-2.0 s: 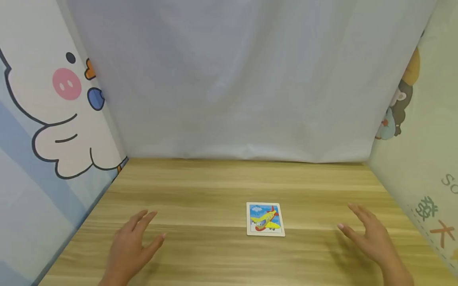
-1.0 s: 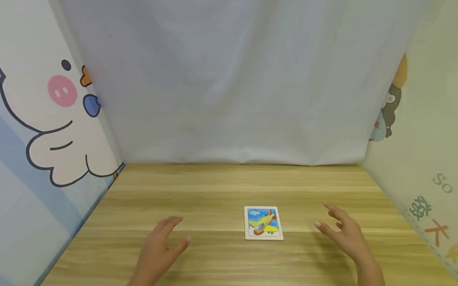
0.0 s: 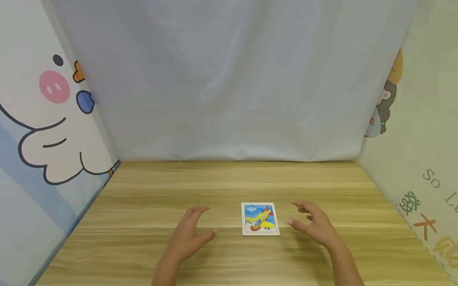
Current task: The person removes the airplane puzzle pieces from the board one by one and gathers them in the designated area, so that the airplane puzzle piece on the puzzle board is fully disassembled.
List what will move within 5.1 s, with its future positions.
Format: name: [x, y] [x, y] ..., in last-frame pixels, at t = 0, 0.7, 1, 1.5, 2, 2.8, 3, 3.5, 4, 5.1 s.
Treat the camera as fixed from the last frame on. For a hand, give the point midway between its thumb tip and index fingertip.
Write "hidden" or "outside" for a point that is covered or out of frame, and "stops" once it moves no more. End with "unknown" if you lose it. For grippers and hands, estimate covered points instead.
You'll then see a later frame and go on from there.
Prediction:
left hand: [211, 214] [225, 212] [233, 212] [246, 216] [255, 228] [258, 237] stops
right hand: [284, 207] [269, 205] [263, 204] [257, 201] [250, 199] [245, 205] [245, 205] [245, 205] [245, 203] [251, 199]

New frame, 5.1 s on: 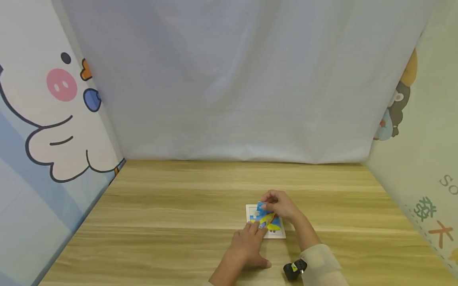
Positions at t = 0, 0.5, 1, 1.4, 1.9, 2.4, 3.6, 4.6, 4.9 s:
blue corner puzzle piece with cloud: [261, 207] [268, 207] [277, 206] [286, 205] [289, 202] stops
right hand: [258, 200] [264, 200] [274, 200] [281, 197] [284, 195] [282, 196] [274, 199] [257, 204] [257, 207]

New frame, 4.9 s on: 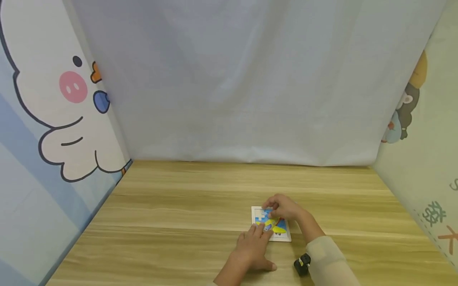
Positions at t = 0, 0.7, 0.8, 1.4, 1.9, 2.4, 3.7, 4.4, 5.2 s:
blue sky edge puzzle piece: [268, 212] [269, 212] [269, 212] [269, 211] [269, 212] [269, 211] [268, 212] [269, 207] [283, 207]
right hand: [262, 208] [262, 210] [262, 210] [262, 211] [263, 209] [263, 208] [263, 207] [264, 202] [278, 203]

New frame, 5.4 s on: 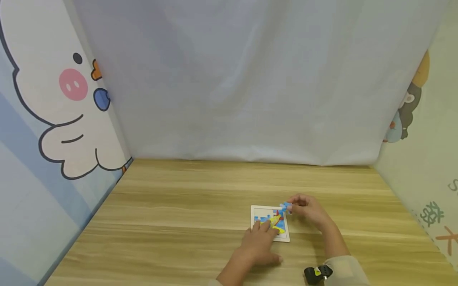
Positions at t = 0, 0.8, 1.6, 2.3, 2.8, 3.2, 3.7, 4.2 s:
blue sky edge puzzle piece: [286, 206] [301, 203] [308, 205] stops
right hand: [281, 202] [295, 197] [303, 198] [303, 197] [300, 198] [292, 201] [279, 203] [274, 208]

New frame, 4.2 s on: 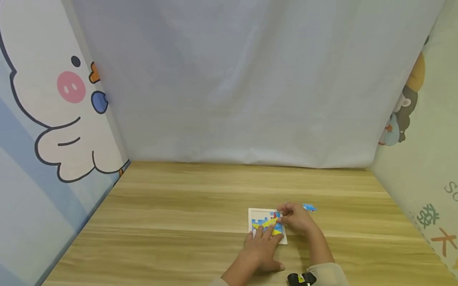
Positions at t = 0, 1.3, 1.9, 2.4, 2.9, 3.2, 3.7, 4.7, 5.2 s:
puzzle piece with red airplane tail: [276, 216] [276, 216] [276, 216] [276, 215] [278, 214] [279, 214] [293, 215] [317, 210] [324, 208]
right hand: [272, 211] [272, 214] [271, 214] [272, 212] [273, 208] [274, 208] [288, 209] [310, 204] [317, 203]

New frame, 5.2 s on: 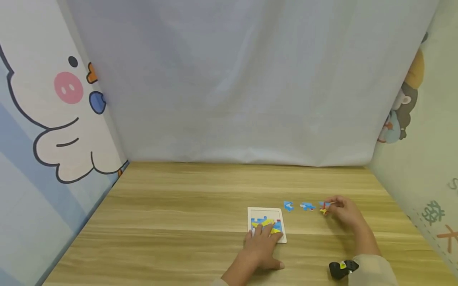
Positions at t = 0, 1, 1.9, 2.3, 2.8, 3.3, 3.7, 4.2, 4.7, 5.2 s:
left hand: [278, 243] [278, 244] [273, 245] [270, 249] [273, 252] [272, 251] stops
right hand: [318, 202] [321, 202] [315, 205] [305, 205] [293, 204] [280, 205] [268, 202] [260, 208] [256, 216] [255, 219]

